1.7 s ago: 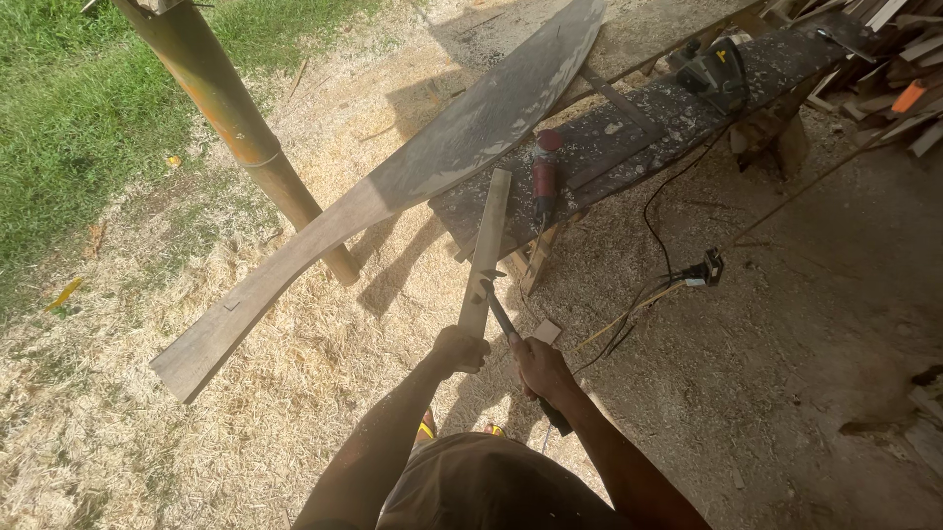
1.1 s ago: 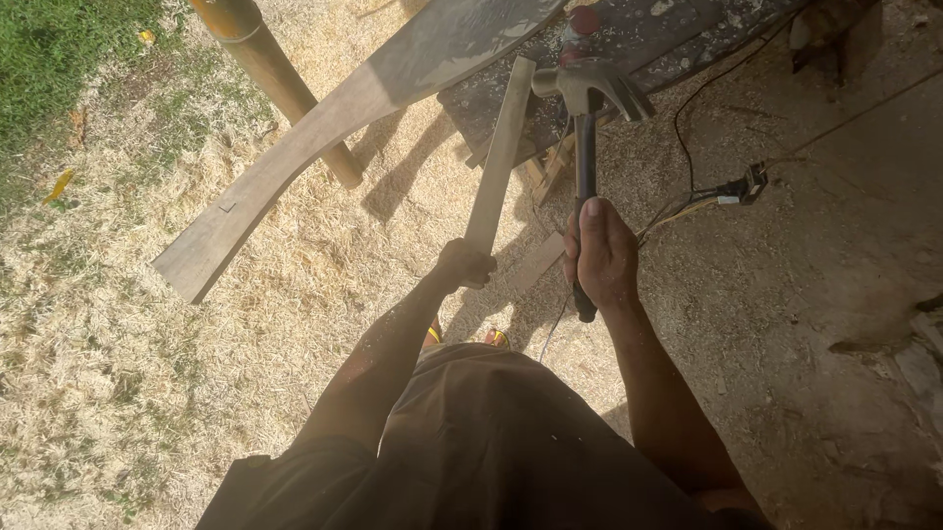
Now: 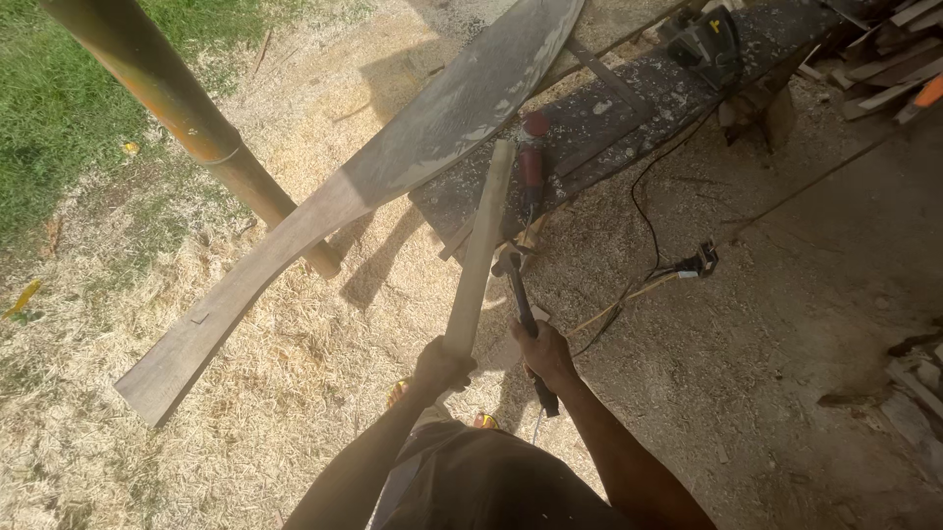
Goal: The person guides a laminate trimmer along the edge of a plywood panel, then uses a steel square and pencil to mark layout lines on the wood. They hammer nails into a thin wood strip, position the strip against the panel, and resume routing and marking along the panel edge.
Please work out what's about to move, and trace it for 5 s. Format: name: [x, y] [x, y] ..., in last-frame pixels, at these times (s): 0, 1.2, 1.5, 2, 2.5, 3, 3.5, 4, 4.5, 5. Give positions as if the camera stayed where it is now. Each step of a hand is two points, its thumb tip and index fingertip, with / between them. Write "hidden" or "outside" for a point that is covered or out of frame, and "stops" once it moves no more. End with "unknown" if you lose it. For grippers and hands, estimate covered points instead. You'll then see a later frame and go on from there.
thin wood strip with nails: [471, 287] [402, 279] [405, 261] [348, 291] [343, 296] [345, 298] [354, 292] [366, 286] [546, 342] outside
claw hammer with black handle: [529, 327] [429, 272] [457, 269] [476, 247] [454, 254] [448, 223] [455, 279] [447, 272] [596, 430] outside
left hand: [472, 370]/[459, 356] [462, 233]/[436, 222] [458, 220]/[428, 209] [396, 267]/[384, 250] [380, 286]/[369, 269] [383, 288]/[377, 271] [385, 289]/[379, 266] [393, 282]/[385, 266] [564, 366]/[568, 322] outside
right hand: [513, 319]/[523, 342] [403, 269]/[417, 272] [443, 259]/[446, 270] [476, 231]/[472, 257] [450, 243]/[449, 257] [449, 227]/[444, 247] [450, 274]/[456, 283] [445, 273]/[446, 288] [575, 421]/[571, 432] outside

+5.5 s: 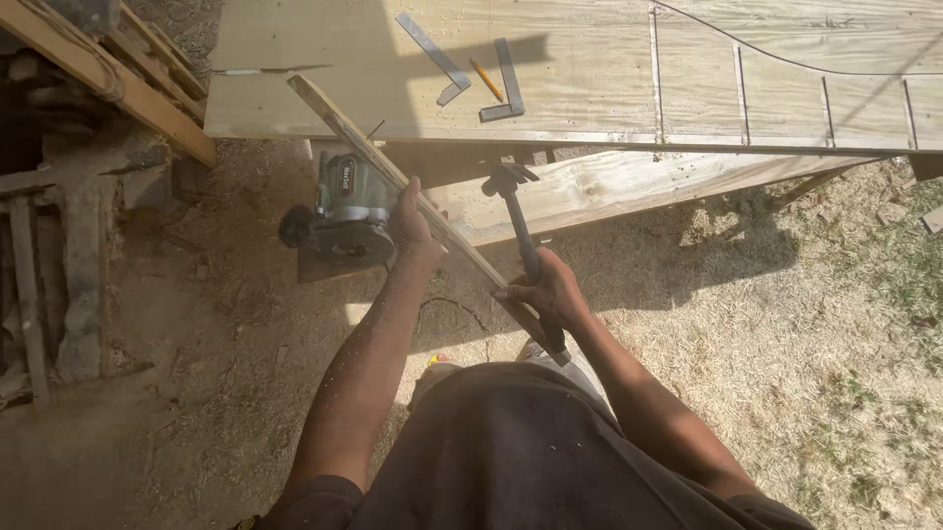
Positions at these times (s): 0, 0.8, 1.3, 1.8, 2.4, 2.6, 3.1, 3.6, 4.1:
thin wood strip with nails: [427, 213] [442, 170] [444, 181] [436, 165] stops
claw hammer with black handle: [529, 258] [536, 200] [533, 221] [536, 232] stops
steel try square: [508, 85] [508, 85] [508, 85] [508, 85] [511, 74] [516, 93] [519, 119] [523, 128] [523, 128]
orange pencil: [486, 79] [486, 79] [486, 79] [486, 79] [541, 68] [604, 99] [586, 133] [557, 152] [555, 153]
left hand: [413, 180]/[419, 181] [417, 129]/[423, 154] [449, 149]/[434, 165] [485, 148]/[474, 122] [503, 129]/[509, 108] [517, 141]/[524, 119] [499, 124]/[485, 123] [510, 130]/[485, 135] [509, 132]/[485, 138]
right hand: [498, 295]/[520, 262] [543, 208]/[546, 199] [536, 237]/[545, 220] [511, 123]/[513, 101] [531, 84]/[535, 80] [589, 109]/[589, 114] [573, 144]/[584, 130] [557, 168]/[566, 128] [555, 170]/[566, 126]

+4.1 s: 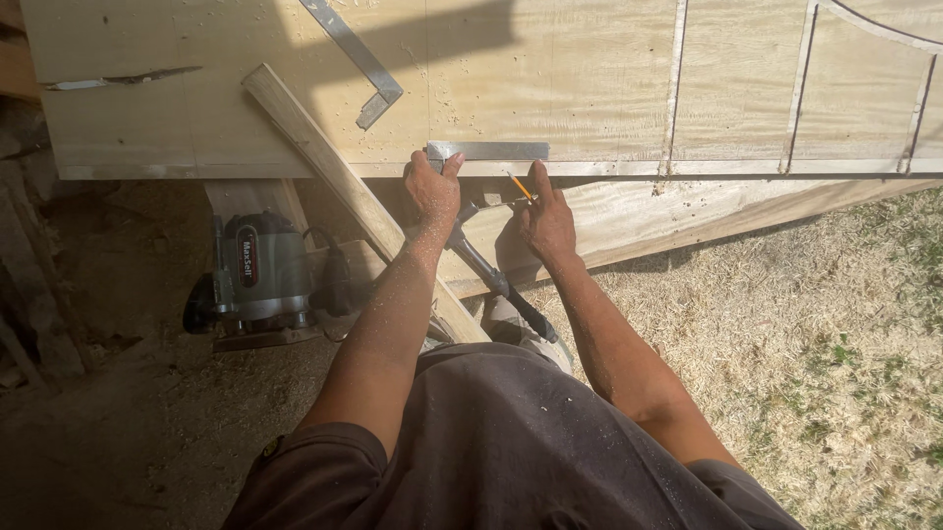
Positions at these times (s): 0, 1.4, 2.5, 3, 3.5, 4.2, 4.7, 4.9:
right hand: [522, 206]/[538, 147] [493, 156]/[506, 157] [492, 155]/[507, 157] [496, 154]/[510, 155] [493, 153]/[508, 155] [491, 155]/[504, 156] [496, 154]/[510, 151] [499, 154]/[511, 152]

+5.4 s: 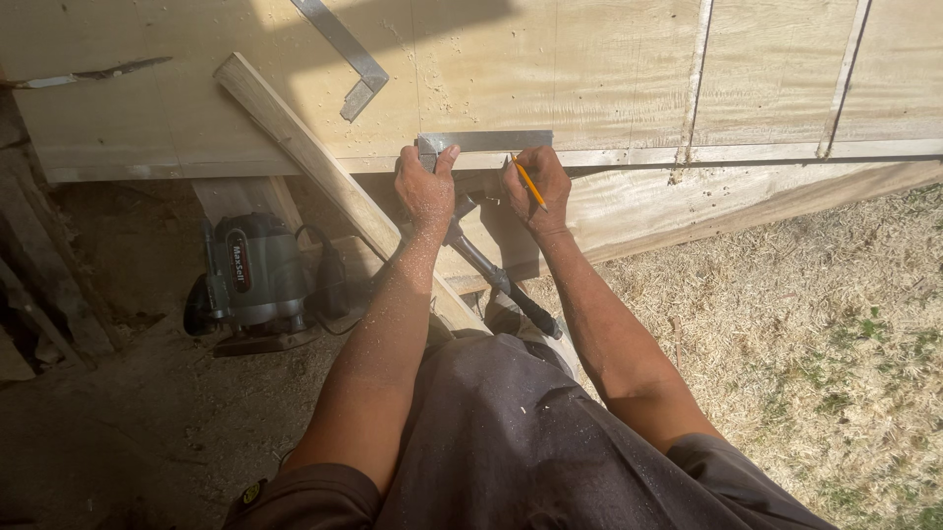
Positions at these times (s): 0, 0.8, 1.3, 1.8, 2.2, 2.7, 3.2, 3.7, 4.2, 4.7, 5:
orange pencil: [529, 184] [545, 176] [555, 165] [559, 167] [564, 166] [565, 168] [567, 173] stops
right hand: [508, 154]/[522, 153] [522, 143]/[536, 145] [529, 141]/[543, 143] [529, 141]/[543, 145] [531, 140]/[545, 143] [532, 142]/[545, 143] [531, 145]/[544, 147] stops

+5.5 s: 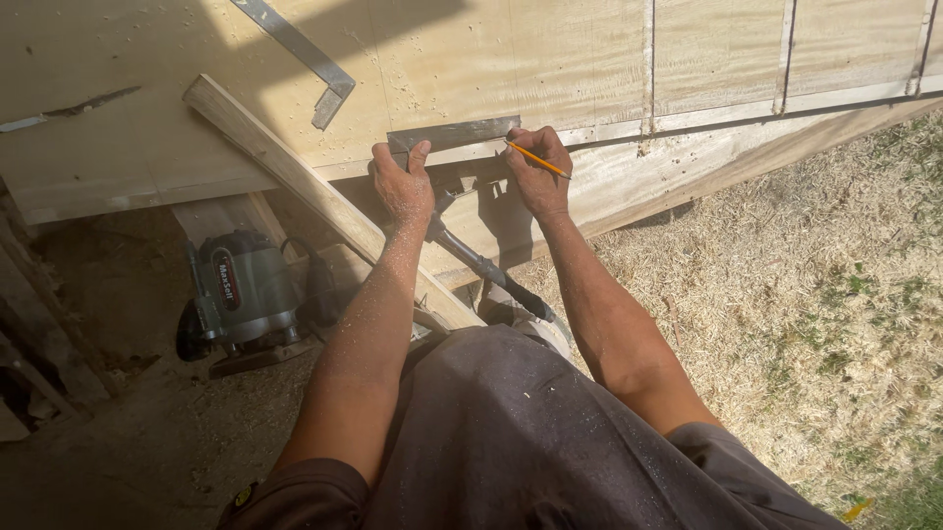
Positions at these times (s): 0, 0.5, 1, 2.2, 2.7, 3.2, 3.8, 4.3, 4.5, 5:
steel try square: [446, 135] [459, 141] [506, 170] [695, 252] [629, 232] [488, 205] [401, 179] [379, 189] [362, 195] [279, 207]
orange pencil: [538, 159] [556, 186] [604, 206] [794, 245] [759, 213] [619, 181] [541, 157] [495, 143] [472, 148] [402, 158]
left hand: [427, 133]/[393, 143] [436, 140]/[399, 143] [484, 170]/[453, 168] [675, 251]/[644, 243] [590, 234]/[568, 234] [443, 211]/[423, 200] [363, 192]/[344, 178] [339, 204]/[321, 206] [323, 210]/[305, 212] [243, 223]/[216, 216]
right hand: [501, 137]/[513, 137] [523, 164]/[533, 166] [575, 190]/[575, 185] [738, 257]/[766, 250] [702, 237]/[694, 215] [552, 205]/[546, 179] [475, 180]/[473, 153] [439, 177]/[432, 155] [419, 186]/[413, 163] [354, 196]/[343, 173]

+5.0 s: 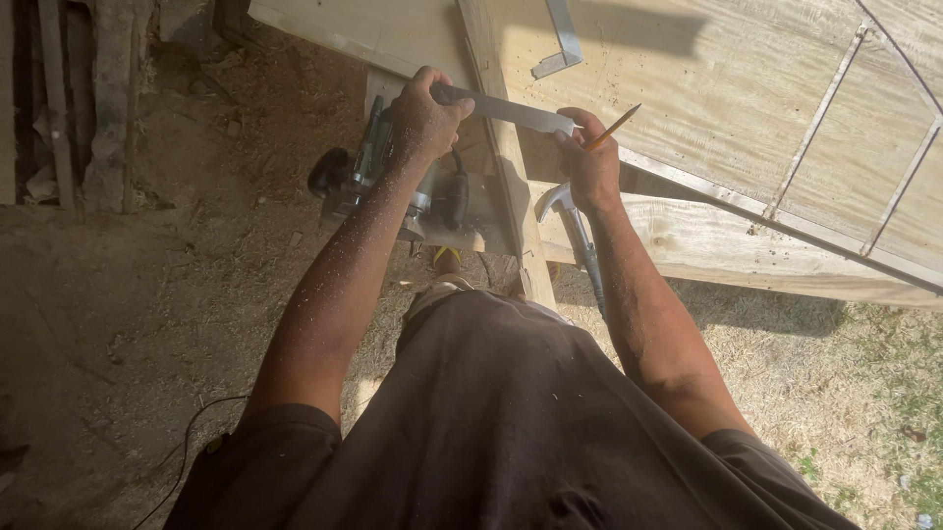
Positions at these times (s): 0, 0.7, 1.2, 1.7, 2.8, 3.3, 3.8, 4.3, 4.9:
steel try square: [498, 109] [467, 86] [473, 89] [504, 98] [587, 115] [604, 121] [610, 117] [614, 115] [617, 114]
orange pencil: [614, 127] [589, 98] [592, 103] [621, 118] [705, 164] [719, 174] [720, 173] [725, 174] [732, 173]
left hand: [469, 103]/[450, 87] [442, 78]/[418, 51] [449, 83]/[424, 57] [481, 92]/[459, 69] [561, 105]/[546, 80] [576, 110]/[563, 85] [586, 105]/[572, 76] [590, 104]/[577, 75] [592, 102]/[578, 72]
right hand: [556, 135]/[557, 114] [525, 110]/[528, 88] [530, 114]/[532, 92] [559, 125]/[562, 104] [635, 153]/[651, 128] [650, 160]/[665, 136] [653, 155]/[670, 132] [654, 155]/[672, 134] [661, 152]/[678, 133]

